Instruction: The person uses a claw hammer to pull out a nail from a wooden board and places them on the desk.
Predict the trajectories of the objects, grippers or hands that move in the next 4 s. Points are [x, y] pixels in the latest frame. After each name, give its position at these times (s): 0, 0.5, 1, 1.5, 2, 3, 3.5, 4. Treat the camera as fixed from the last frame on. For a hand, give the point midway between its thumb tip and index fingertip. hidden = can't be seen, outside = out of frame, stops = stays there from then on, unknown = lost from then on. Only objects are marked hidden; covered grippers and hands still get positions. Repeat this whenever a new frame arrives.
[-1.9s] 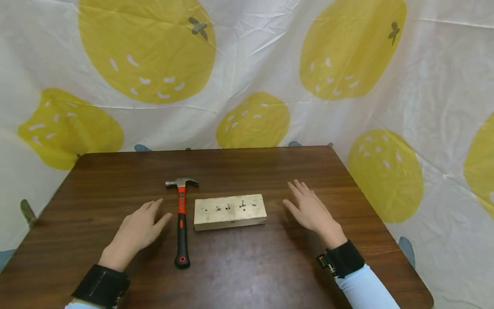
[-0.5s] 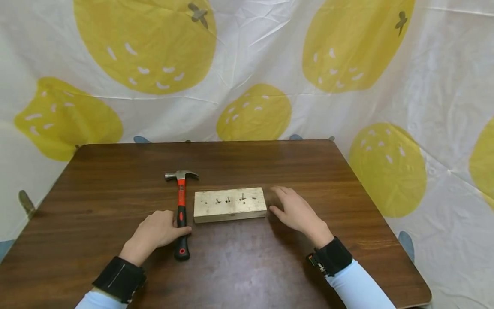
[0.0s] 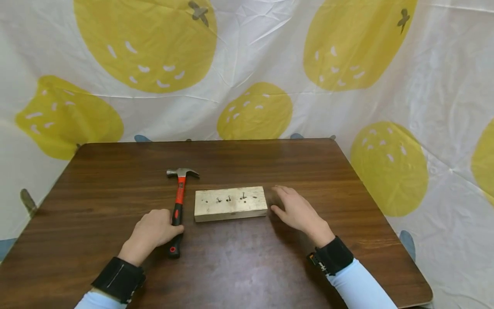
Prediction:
red and black claw hammer: [178, 207] [173, 202] [169, 198] [168, 196] [167, 195] [183, 186] [197, 186] [210, 189]
left hand: [178, 224] [170, 216] [163, 213] [165, 210] [164, 209] [176, 201] [188, 199] [197, 202]

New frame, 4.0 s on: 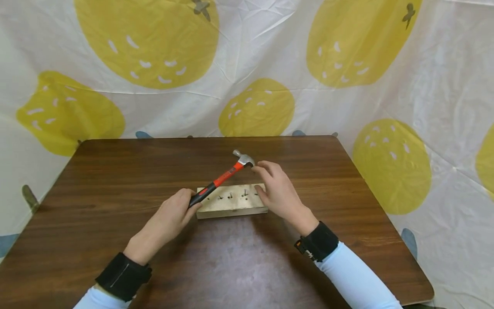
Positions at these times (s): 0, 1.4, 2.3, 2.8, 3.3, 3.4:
red and black claw hammer: [211, 186] [228, 195] [228, 196] [229, 196] [230, 195] [232, 192]
left hand: [199, 199] [212, 206] [213, 207] [210, 204] [185, 185] [179, 183]

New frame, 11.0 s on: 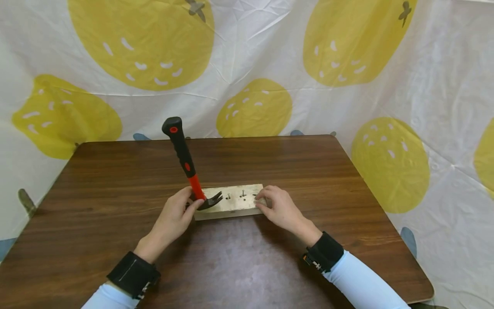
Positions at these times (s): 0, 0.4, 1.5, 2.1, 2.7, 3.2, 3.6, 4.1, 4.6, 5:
red and black claw hammer: [190, 170] [186, 169] [199, 168] [206, 168] [212, 168] [214, 168] [212, 168] [207, 168] [201, 169] [197, 170]

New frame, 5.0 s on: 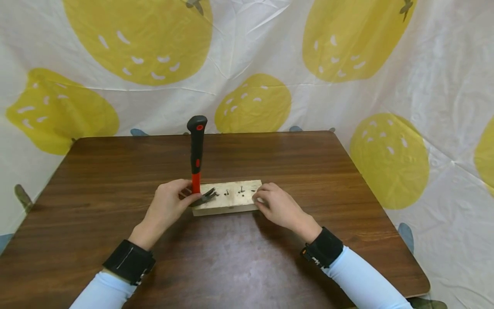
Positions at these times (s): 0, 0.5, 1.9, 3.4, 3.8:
red and black claw hammer: [195, 167] [192, 167] [185, 169] [185, 164] [187, 162]
right hand: [250, 198] [250, 200] [250, 200] [244, 188] [238, 186]

